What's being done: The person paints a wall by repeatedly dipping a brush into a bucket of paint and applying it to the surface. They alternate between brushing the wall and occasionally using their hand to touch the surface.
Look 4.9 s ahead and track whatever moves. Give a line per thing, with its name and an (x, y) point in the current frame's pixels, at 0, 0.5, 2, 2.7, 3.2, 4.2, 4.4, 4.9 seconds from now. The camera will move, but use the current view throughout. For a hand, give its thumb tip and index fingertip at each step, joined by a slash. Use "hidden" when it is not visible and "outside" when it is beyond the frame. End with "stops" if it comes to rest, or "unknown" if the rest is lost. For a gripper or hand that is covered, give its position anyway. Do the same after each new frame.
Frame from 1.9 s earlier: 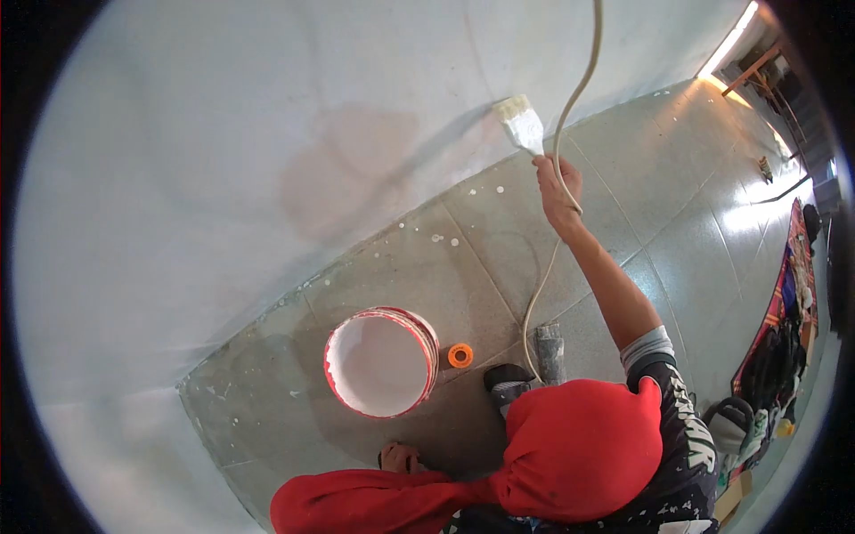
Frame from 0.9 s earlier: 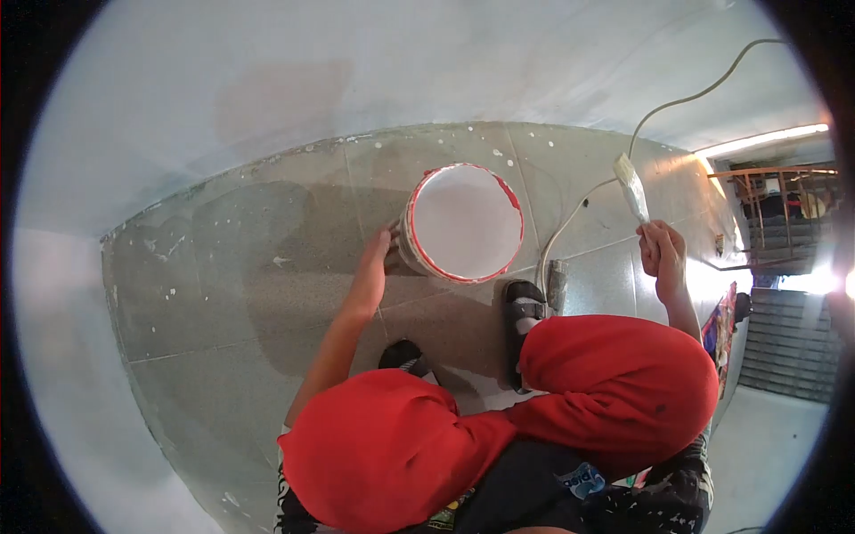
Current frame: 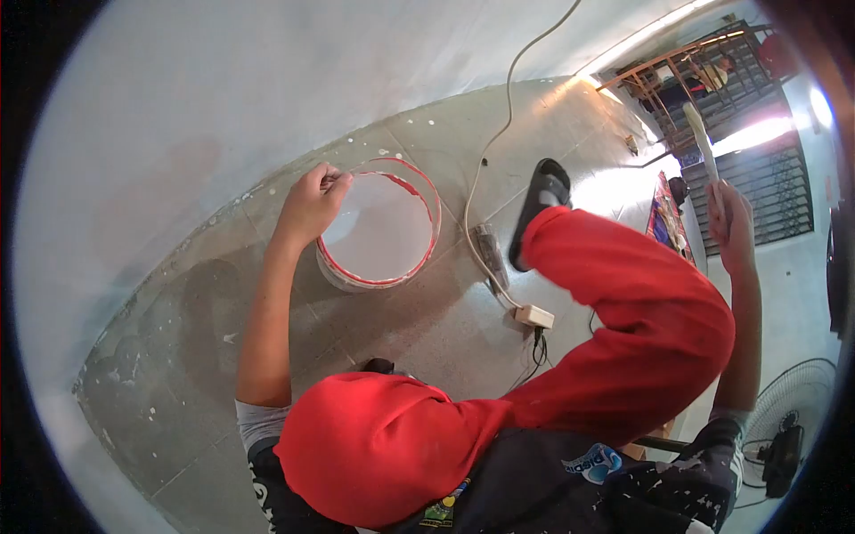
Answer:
wide white paintbrush: (704, 150) (630, 96) (581, 76) (546, 64) (553, 72) (552, 84) (568, 95) (594, 98)
white paint bucket with red rim: (375, 231) (393, 233) (577, 125) (548, 144) stops
left hand: (346, 174)/(337, 179) (385, 209)/(380, 198) (605, 118)/(607, 111) (587, 165)/(580, 148) (595, 178)/(568, 165) (597, 100)/(567, 86) (616, 124)/(587, 115) (593, 129)/(571, 118)
right hand: (724, 182)/(710, 188) (651, 113)/(640, 124) (582, 86)/(577, 91) (556, 75)/(551, 77) (565, 74)/(560, 77) (562, 77)/(563, 80) (570, 81)/(568, 83) (600, 90)/(598, 93)

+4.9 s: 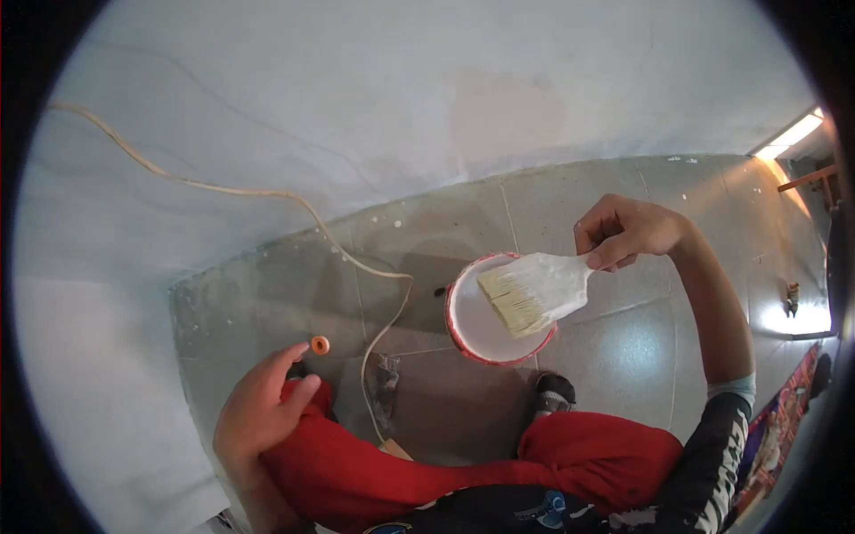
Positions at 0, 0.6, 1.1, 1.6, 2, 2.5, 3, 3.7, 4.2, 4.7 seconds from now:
wide white paintbrush: (550, 286) (561, 280) (526, 330) (493, 327) (490, 314) (503, 324) (528, 317) (471, 195) (398, 216) (395, 217)
left hand: (312, 382)/(304, 347) (424, 517)/(395, 464) outside (497, 482)/(486, 434) (480, 479)/(485, 432) (399, 507)/(413, 464) (424, 510)/(438, 463) (441, 496)/(453, 458) (398, 532)/(406, 497) (395, 515)/(414, 477)
right hand: (589, 266)/(596, 266) (592, 264)/(577, 244) (544, 303)/(537, 301) (514, 320)/(511, 320) (511, 319)/(509, 318) (531, 309)/(545, 321) (559, 305)/(564, 330) (506, 224)/(489, 238) (405, 240)/(403, 241) (397, 235)/(394, 237)

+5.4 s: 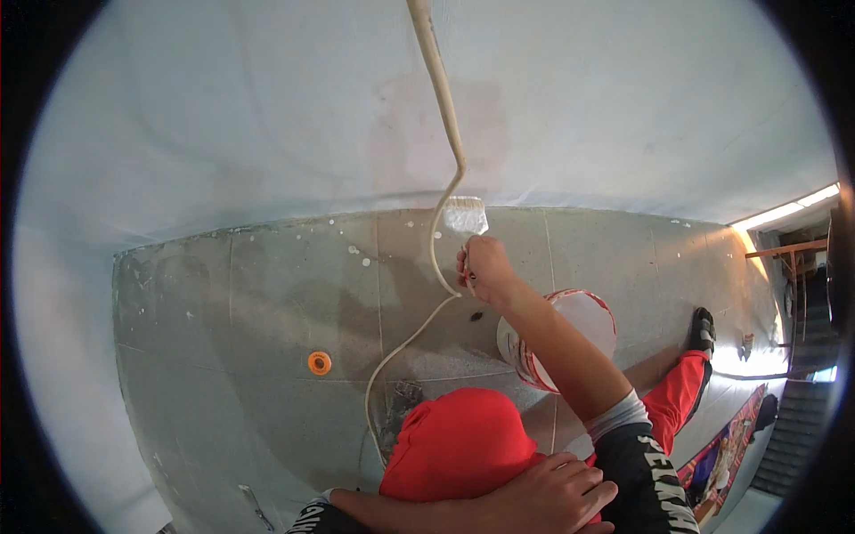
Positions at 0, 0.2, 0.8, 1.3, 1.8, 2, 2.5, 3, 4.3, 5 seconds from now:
wide white paintbrush: (466, 222) (473, 208) (469, 224) (497, 149) (483, 194) (517, 145) (479, 215) (530, 129) (482, 211) (467, 203)
left hand: outside/(598, 499) outside/(607, 493) (606, 522)/(613, 480) (612, 530)/(618, 477) (608, 530)/(615, 477) (611, 526)/(616, 476) outside/(618, 483) outside/(619, 482) outside/(615, 484) outside/(611, 480)
right hand: (469, 239)/(462, 242) (473, 224)/(471, 227) (467, 238)/(463, 241) (501, 193)/(489, 199) (484, 217)/(480, 224) (523, 181)/(511, 193) (488, 223)/(484, 229) (536, 169)/(524, 181) (480, 217)/(473, 231) (473, 215)/(469, 226)

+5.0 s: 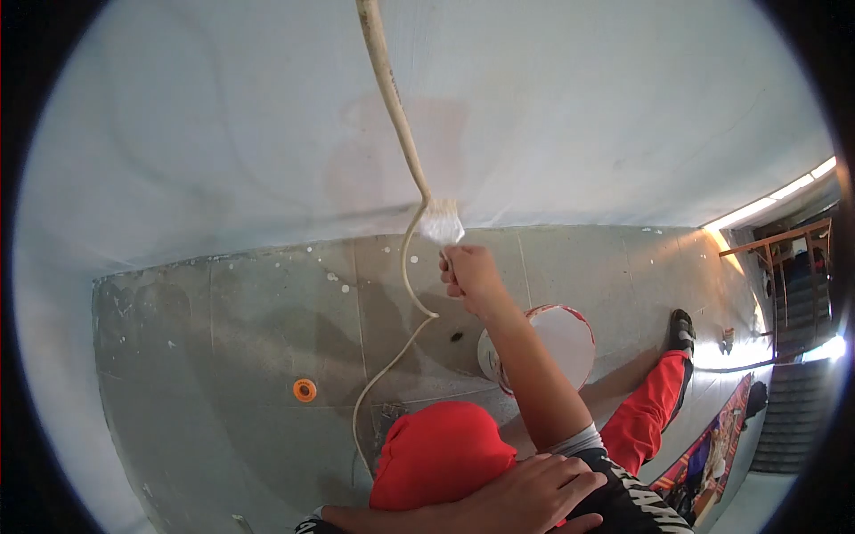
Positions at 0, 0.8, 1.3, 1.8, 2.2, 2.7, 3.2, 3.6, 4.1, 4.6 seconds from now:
wide white paintbrush: (444, 228) (517, 188) (618, 99) (521, 213) (645, 92) (545, 210) (601, 321) (583, 360) (593, 357) (547, 356)
left hand: (596, 530)/(604, 479) (593, 531)/(602, 481) (591, 523)/(610, 470) outside/(607, 481) outside/(612, 484) outside/(605, 510) outside/(599, 526) outside/(613, 485) (547, 427)/(526, 397) (594, 345)/(573, 315)
right hand: (450, 240)/(446, 251) (527, 213)/(521, 222) (628, 144)/(608, 150) (535, 220)/(531, 232) (648, 134)/(629, 142) (564, 222)/(560, 239) (631, 319)/(640, 326) (608, 363)/(614, 357) (613, 367)/(613, 362) (567, 361)/(555, 363)

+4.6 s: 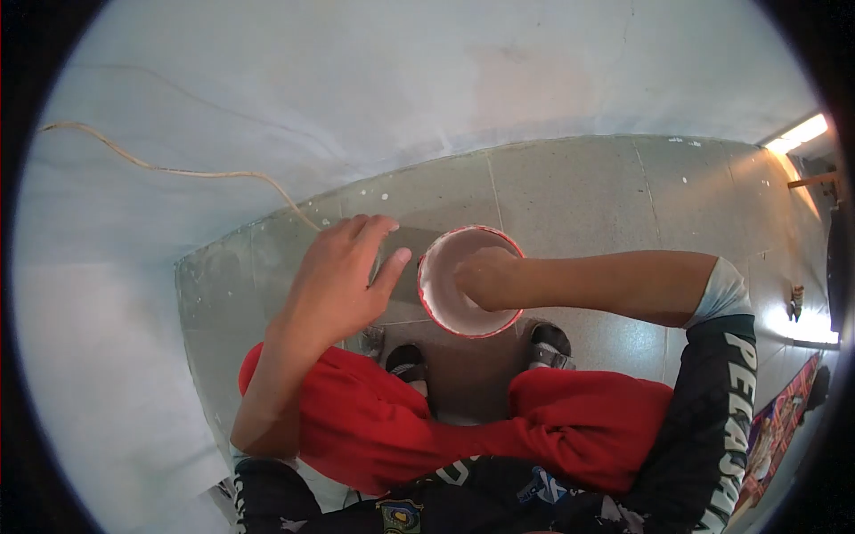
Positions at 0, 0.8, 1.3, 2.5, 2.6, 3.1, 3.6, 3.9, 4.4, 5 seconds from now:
wide white paintbrush: (464, 283) (457, 285) (452, 286) hidden hidden hidden (507, 284) (521, 276) (524, 258) (517, 261)
left hand: (400, 267)/(388, 235) (363, 278)/(357, 251) (360, 285)/(352, 257) (375, 287)/(366, 259) (369, 289)/(361, 260) (361, 289)/(354, 259) (376, 281)/(369, 252) stops
right hand: (488, 291)/(478, 292) (476, 291)/(474, 287) (479, 287)/(471, 285) (480, 292)/(481, 291) (481, 289)/(483, 288) (481, 288)/(482, 287) (549, 279)/(547, 275) (561, 269)/(560, 274) (565, 256)/(566, 258) (558, 255)/(560, 258)

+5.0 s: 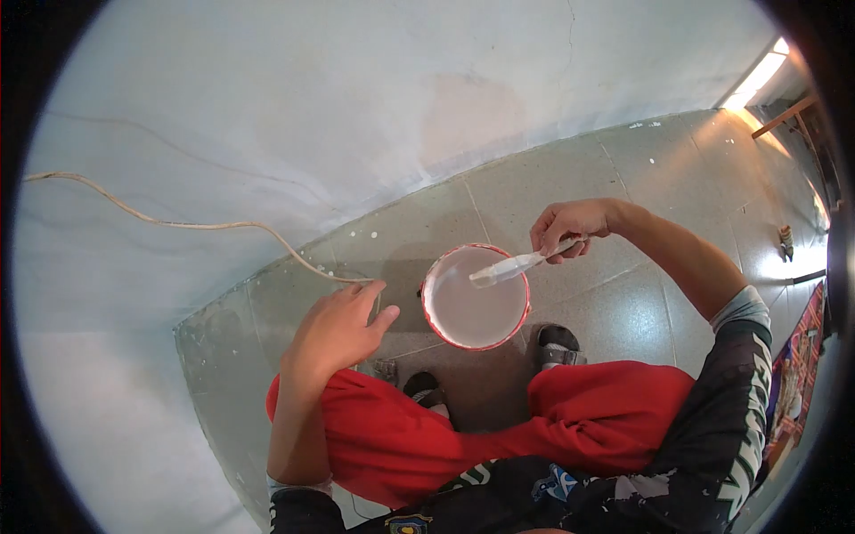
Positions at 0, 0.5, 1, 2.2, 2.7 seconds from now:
wide white paintbrush: (512, 267) (513, 267) (515, 267) (504, 255) (495, 137)
right hand: (548, 254)/(550, 256) (549, 252)/(552, 256) (549, 251)/(553, 253) (549, 248)/(540, 240) (520, 163)/(522, 161)

